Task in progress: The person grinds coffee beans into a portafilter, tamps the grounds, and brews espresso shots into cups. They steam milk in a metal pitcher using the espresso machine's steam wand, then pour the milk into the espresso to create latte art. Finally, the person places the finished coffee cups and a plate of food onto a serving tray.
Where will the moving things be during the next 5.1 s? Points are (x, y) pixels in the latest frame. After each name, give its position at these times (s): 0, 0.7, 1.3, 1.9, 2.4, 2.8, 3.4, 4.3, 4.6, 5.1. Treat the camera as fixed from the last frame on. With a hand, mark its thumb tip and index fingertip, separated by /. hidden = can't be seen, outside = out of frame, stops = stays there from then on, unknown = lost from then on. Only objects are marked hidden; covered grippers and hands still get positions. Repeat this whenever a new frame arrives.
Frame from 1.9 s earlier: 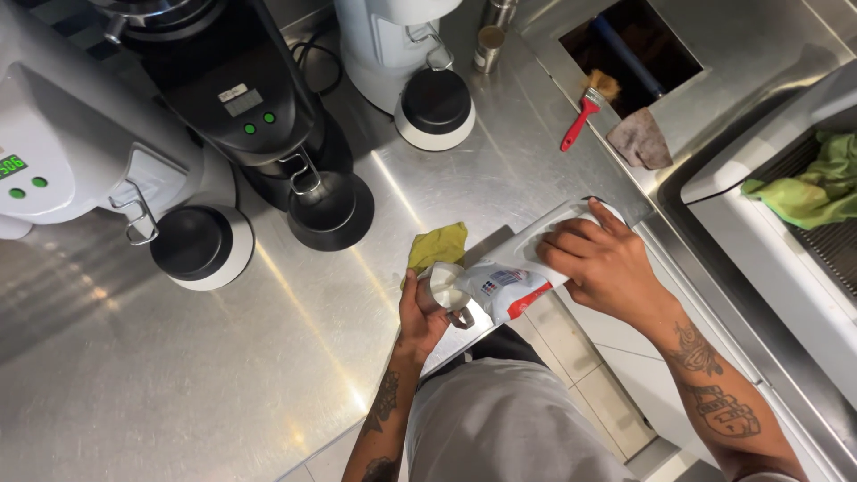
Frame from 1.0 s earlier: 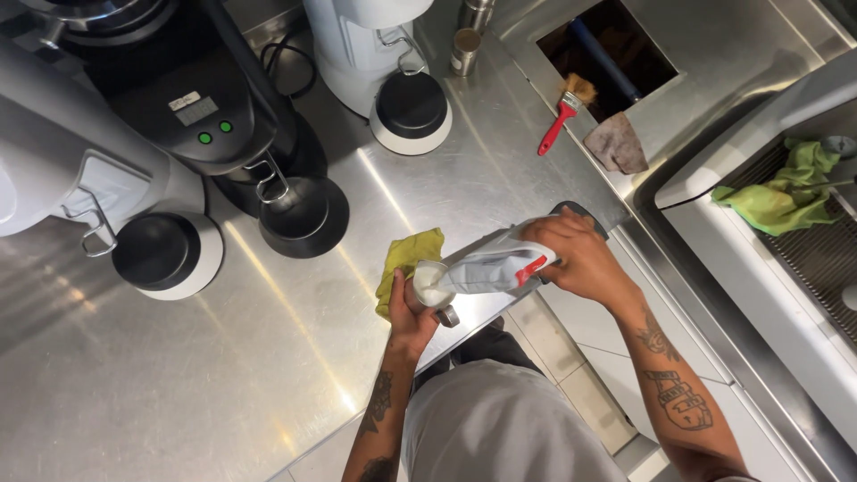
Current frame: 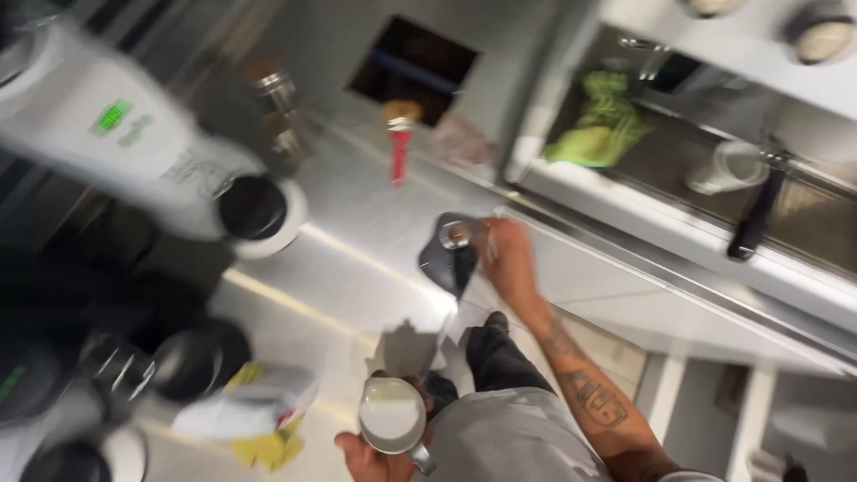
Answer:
steel milk pitcher: (392, 415) (516, 264) (535, 242) (560, 248) (567, 240) (567, 243) (562, 247) (560, 246) stops
green cloth: (599, 123) (704, 135) (778, 89) stops
steam wand: hidden (649, 103) (655, 124) (674, 122) stops
black steam knob labeled vapor: (710, 5) (710, 5) (710, 5) (677, 39) (698, 20) (703, 8) (698, 15) (694, 15) (695, 13) (696, 7)
left hand: (336, 432)/(380, 371) (477, 248)/(511, 221) (507, 220)/(540, 227) (532, 212)/(568, 231) (534, 211)/(569, 225) (537, 211)/(573, 218) (536, 212)/(572, 216) (535, 211)/(569, 214) (531, 212)/(566, 215) (527, 213)/(564, 220)
right hand: (478, 248)/(481, 229) (649, 166)/(683, 143) (639, 121)/(637, 151) (663, 12)/(735, 3) (674, 60)/outside (669, 64)/outside (695, 55)/(691, 6) (682, 48)/(689, 14) (683, 49)/(687, 16) (689, 50)/(691, 5)

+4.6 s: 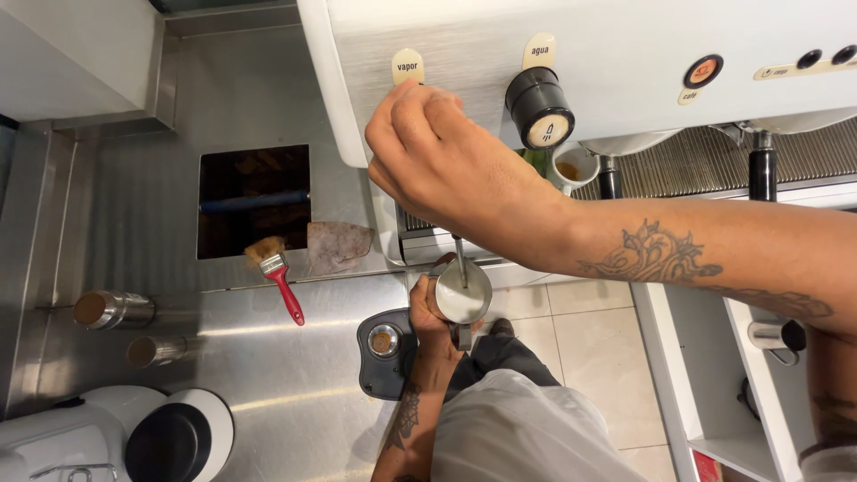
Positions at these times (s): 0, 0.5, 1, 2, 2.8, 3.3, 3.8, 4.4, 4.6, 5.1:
steel milk pitcher: (461, 292) (459, 293) (459, 290) (458, 287) (452, 288) (451, 284) (430, 329) (482, 326) (528, 322) (626, 325)
green cloth: (534, 159) (534, 159) (534, 159) (534, 159) (534, 159) (486, 161) (444, 213) (442, 185) stops
steam wand: (459, 249) (459, 249) (459, 249) (459, 249) (459, 249) (459, 249) (451, 171) (450, 152) stops
black steam knob labeled vapor: (412, 120) (407, 120) (406, 118) (399, 109) (418, 96) stops
left hand: (419, 276)/(454, 256) (417, 276)/(455, 259) (416, 275)/(451, 254) (415, 272)/(451, 251) (408, 271)/(446, 250) (411, 277)/(444, 258) (384, 326)/(417, 297) (428, 341)/(450, 288) (463, 282)/(462, 248) (564, 165)/(564, 142)
right hand: (429, 144)/(410, 117) (435, 144)/(406, 108) (428, 141)/(405, 108) (437, 125)/(406, 91) (525, 218)/(499, 246) (483, 171)/(486, 162) (445, 211)/(457, 195) (530, 359)/(516, 390) (576, 346)/(572, 381) (670, 359)/(669, 392)

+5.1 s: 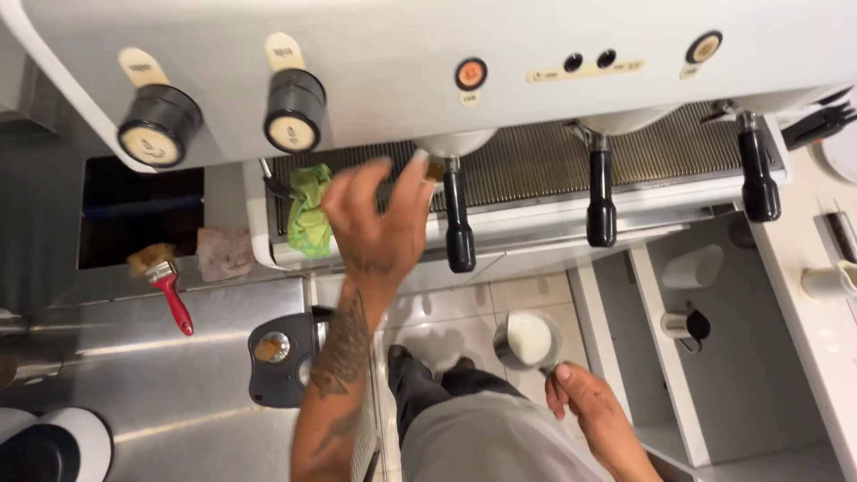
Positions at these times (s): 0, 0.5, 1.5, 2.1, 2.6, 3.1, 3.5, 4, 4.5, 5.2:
steel milk pitcher: (526, 340) (531, 306) (539, 319) (722, 359) outside outside outside outside outside outside
white coffee cup: (431, 171) (418, 179) (402, 189) (366, 278) (705, 323) (780, 325) (791, 324) (800, 328) (809, 332) outside
left hand: (426, 188)/(412, 168) (465, 155)/(451, 94) (393, 221)/(408, 229) (365, 330)/(376, 341) (694, 363)/(673, 381) (779, 361)/(755, 374) (792, 357)/(767, 370) (799, 360)/(775, 374) (808, 364)/(781, 379) outside/(844, 365)
right hand: (563, 373)/(563, 407) (566, 331)/(560, 362) (577, 349)/(566, 381) (761, 403)/(733, 412) outside outside outside outside outside outside

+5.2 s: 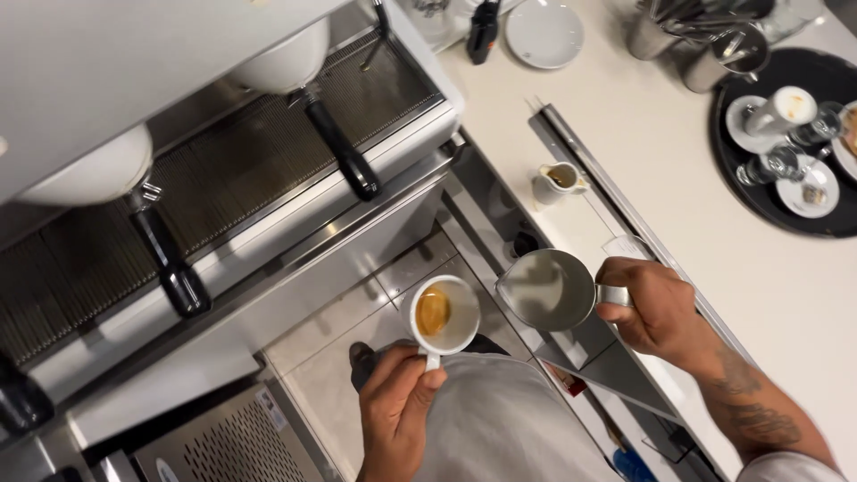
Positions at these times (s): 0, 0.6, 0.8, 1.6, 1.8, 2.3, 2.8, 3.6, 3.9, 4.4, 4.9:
steel milk pitcher: (549, 289) (504, 303) (502, 309) (528, 323) (537, 340) (540, 336) (555, 325) (567, 328) (558, 331) stops
white coffee cup: (443, 315) (434, 329) (431, 329) (431, 336) (433, 337) (441, 338) (446, 341) (445, 344) (445, 346) (451, 347) (454, 346)
left hand: (442, 369)/(439, 362) (441, 389)/(433, 378) (439, 390)/(429, 378) (441, 400)/(431, 388) (443, 400)/(434, 387) (448, 401)/(439, 394) (452, 407)/(441, 399) (448, 414)/(444, 404) (450, 419)/(446, 406) (460, 417)/(452, 404) (463, 416)/(454, 400)
right hand: (600, 303)/(613, 278) (548, 334)/(577, 299) (543, 344)/(579, 315) (581, 358)/(611, 329) (588, 384)/(615, 346) (596, 374)/(619, 340) (615, 367)/(625, 325) (643, 349)/(648, 312) (628, 353)/(634, 316) (619, 367)/(625, 331) (615, 373)/(626, 341)

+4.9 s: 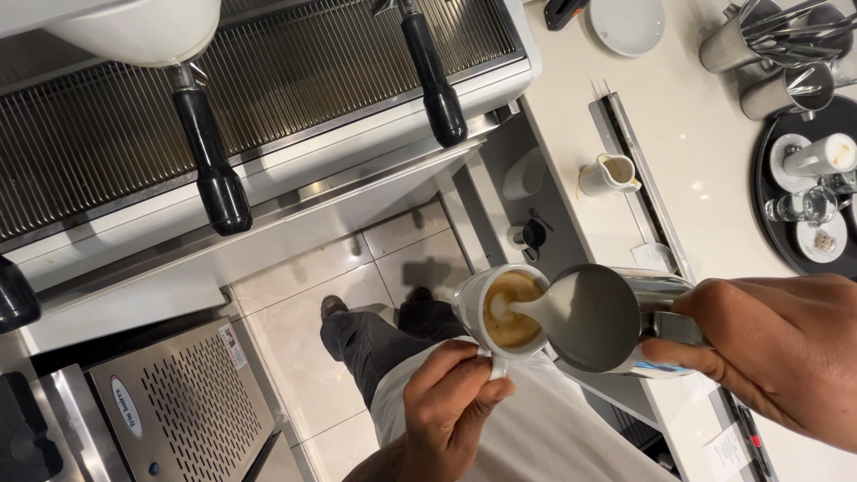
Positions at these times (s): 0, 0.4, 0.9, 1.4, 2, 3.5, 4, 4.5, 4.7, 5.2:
steel milk pitcher: (609, 319) (627, 319) (631, 319) (628, 318) (635, 320) hidden hidden (730, 165) (670, 207) (562, 229)
white coffee cup: (506, 311) (511, 315) (515, 323) (514, 319) (511, 324) (522, 325) (526, 318) (529, 306) (523, 301) (525, 278)
left hand: (511, 384)/(497, 365) (504, 390)/(500, 373) (508, 402)/(503, 381) (509, 398)/(501, 380) (499, 407)/(496, 387) (514, 402)/(505, 384) (518, 393)/(507, 377) (506, 379)/(503, 369) (495, 367)/(491, 360) (487, 332)/(481, 333)
right hand: (675, 366)/(688, 336) (726, 348)/(731, 311) (722, 349)/(714, 316) (700, 355)/(682, 324) (723, 346)/(749, 338) unknown

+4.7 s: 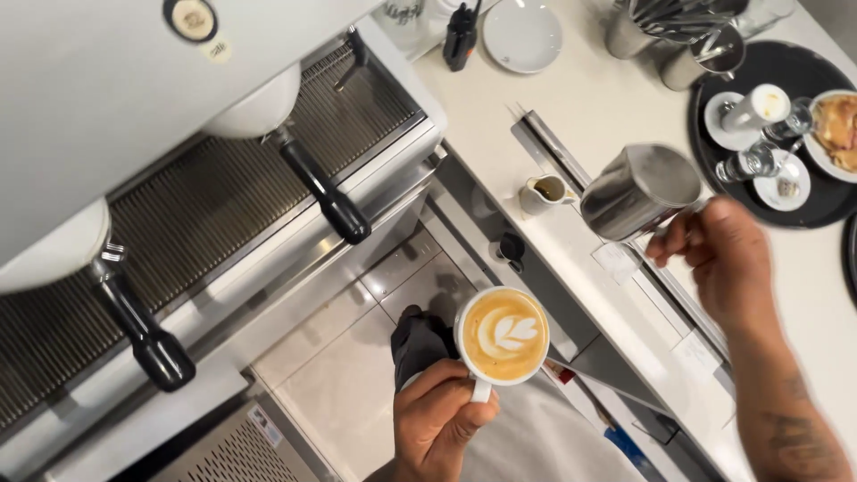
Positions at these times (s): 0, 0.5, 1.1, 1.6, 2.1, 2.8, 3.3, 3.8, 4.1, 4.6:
steel milk pitcher: (640, 193) (552, 236) (581, 220) stops
white coffee cup: (502, 336) (496, 315) (547, 297) (728, 274) outside outside (830, 127) (780, 121) (774, 118) (772, 113)
left hand: (488, 409)/(490, 399) (468, 379)/(471, 377) (518, 349)/(514, 352) (712, 309)/(681, 313) outside/(822, 266) outside/(814, 181) (787, 193)/(754, 193) (766, 196)/(738, 198) (763, 196)/(735, 201) (772, 194)/(747, 203)
right hand: (719, 205)/(692, 239) (583, 254)/(569, 270) (599, 243)/(624, 231) (777, 316)/(855, 193) outside outside (821, 146)/(843, 104) (773, 139)/(788, 101) (767, 136)/(782, 99) (765, 130)/(778, 95)

